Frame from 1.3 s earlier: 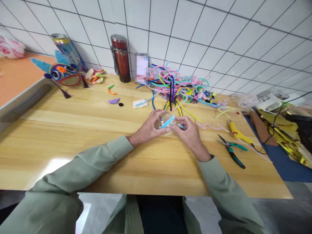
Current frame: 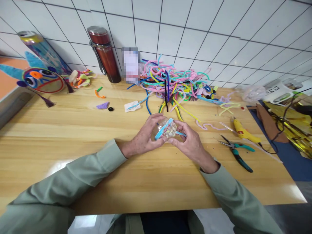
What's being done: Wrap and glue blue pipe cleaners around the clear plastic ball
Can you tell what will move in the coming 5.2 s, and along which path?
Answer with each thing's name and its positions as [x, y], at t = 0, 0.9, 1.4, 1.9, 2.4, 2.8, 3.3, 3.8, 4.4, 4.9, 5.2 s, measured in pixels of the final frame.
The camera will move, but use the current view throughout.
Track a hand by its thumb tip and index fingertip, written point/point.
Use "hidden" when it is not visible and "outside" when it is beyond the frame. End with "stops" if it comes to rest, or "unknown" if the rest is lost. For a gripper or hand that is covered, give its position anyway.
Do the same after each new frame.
clear plastic ball with blue band: [165, 130] [162, 131] [163, 130] [165, 132] [164, 131] [174, 123] [174, 123] [174, 123] [174, 123] [165, 127] [170, 128]
yellow hot glue gun: [242, 131] [242, 131] [241, 129] [270, 124] [232, 119] [215, 121] [201, 128] [200, 129] [207, 124] [216, 122] [212, 126]
left hand: [165, 139]/[168, 118] [164, 137]/[164, 117] [164, 137]/[163, 117] [165, 139]/[164, 119] [165, 139]/[163, 116] [176, 120]/[178, 118] [182, 120]/[183, 118] [177, 119]/[179, 122] [121, 75]/[112, 82] [169, 131]/[156, 107] [168, 136]/[170, 117]
right hand: [168, 138]/[172, 122] [245, 133]/[238, 125] [250, 135]/[245, 127] [254, 128]/[253, 122] [215, 127]/[212, 125] [201, 129]/[200, 128] [197, 135]/[194, 127] [196, 135]/[194, 126] [202, 130]/[201, 127] [203, 128]/[202, 124] [200, 132]/[199, 127]

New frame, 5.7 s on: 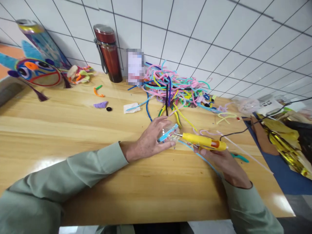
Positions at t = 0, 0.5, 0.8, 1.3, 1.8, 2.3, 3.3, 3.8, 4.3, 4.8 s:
yellow hot glue gun: [203, 141] [200, 146] [202, 147] [201, 147] stops
right hand: [198, 149]/[194, 145] [196, 153]/[192, 149] [198, 153]/[195, 150] [196, 154]/[193, 152] stops

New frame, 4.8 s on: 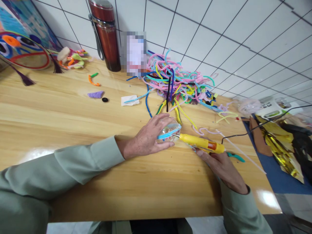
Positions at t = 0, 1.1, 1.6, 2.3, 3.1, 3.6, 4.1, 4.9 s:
yellow hot glue gun: [201, 143] [201, 143] [202, 143] [202, 143] [207, 142] [310, 126] [240, 129] [240, 132]
right hand: [195, 150]/[192, 150] [195, 150]/[191, 148] [195, 150]/[192, 147] [196, 151]/[193, 148] [200, 148]/[196, 146] [285, 135]/[280, 127] [241, 139]/[238, 130] [209, 156]/[207, 154]

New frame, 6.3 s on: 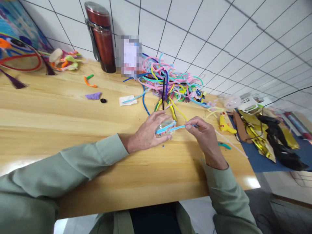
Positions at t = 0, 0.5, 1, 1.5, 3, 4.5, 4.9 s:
light blue pipe cleaner: [190, 125] [188, 126] [187, 127] [190, 124] [185, 132] stops
left hand: [170, 136]/[172, 118] [170, 137]/[172, 116] [166, 131]/[168, 130] [153, 109]/[152, 115] [169, 137]/[175, 119] stops
right hand: [184, 125]/[185, 127] [188, 124]/[188, 127] [184, 126]/[185, 129] [191, 124]/[190, 127] [183, 130]/[183, 133] [180, 130]/[181, 132] [180, 130]/[180, 132]

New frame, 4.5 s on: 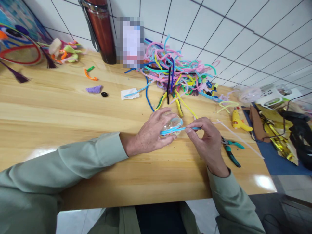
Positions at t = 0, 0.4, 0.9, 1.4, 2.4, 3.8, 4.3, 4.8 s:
right hand: [187, 127]/[187, 130] [186, 127]/[187, 130] [185, 127]/[185, 129] [185, 128]/[184, 129] [184, 132]/[185, 134] [182, 129]/[182, 131] stops

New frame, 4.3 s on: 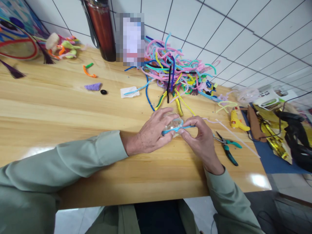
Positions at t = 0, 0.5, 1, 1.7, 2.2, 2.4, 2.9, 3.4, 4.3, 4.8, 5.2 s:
light blue pipe cleaner: [189, 127] [188, 126] [193, 120] [194, 118] [194, 118] [193, 117] [193, 118] [192, 117] [192, 114] [193, 114] [195, 123]
left hand: [171, 132]/[181, 119] [171, 131]/[182, 119] [170, 130]/[179, 117] [166, 124]/[175, 112] [167, 125]/[175, 112] [168, 125]/[175, 111] [164, 119]/[176, 110] [174, 125]/[179, 106] [174, 132]/[177, 115] [173, 132]/[175, 117] [174, 140]/[183, 123]
right hand: [180, 128]/[184, 128] [180, 127]/[184, 125] [180, 129]/[178, 128] [170, 134]/[174, 123] [171, 134]/[173, 123] [171, 133]/[173, 123] [172, 133]/[174, 123] [171, 133]/[174, 123] [173, 136]/[179, 121] [178, 133]/[181, 120] [199, 122]/[200, 114]

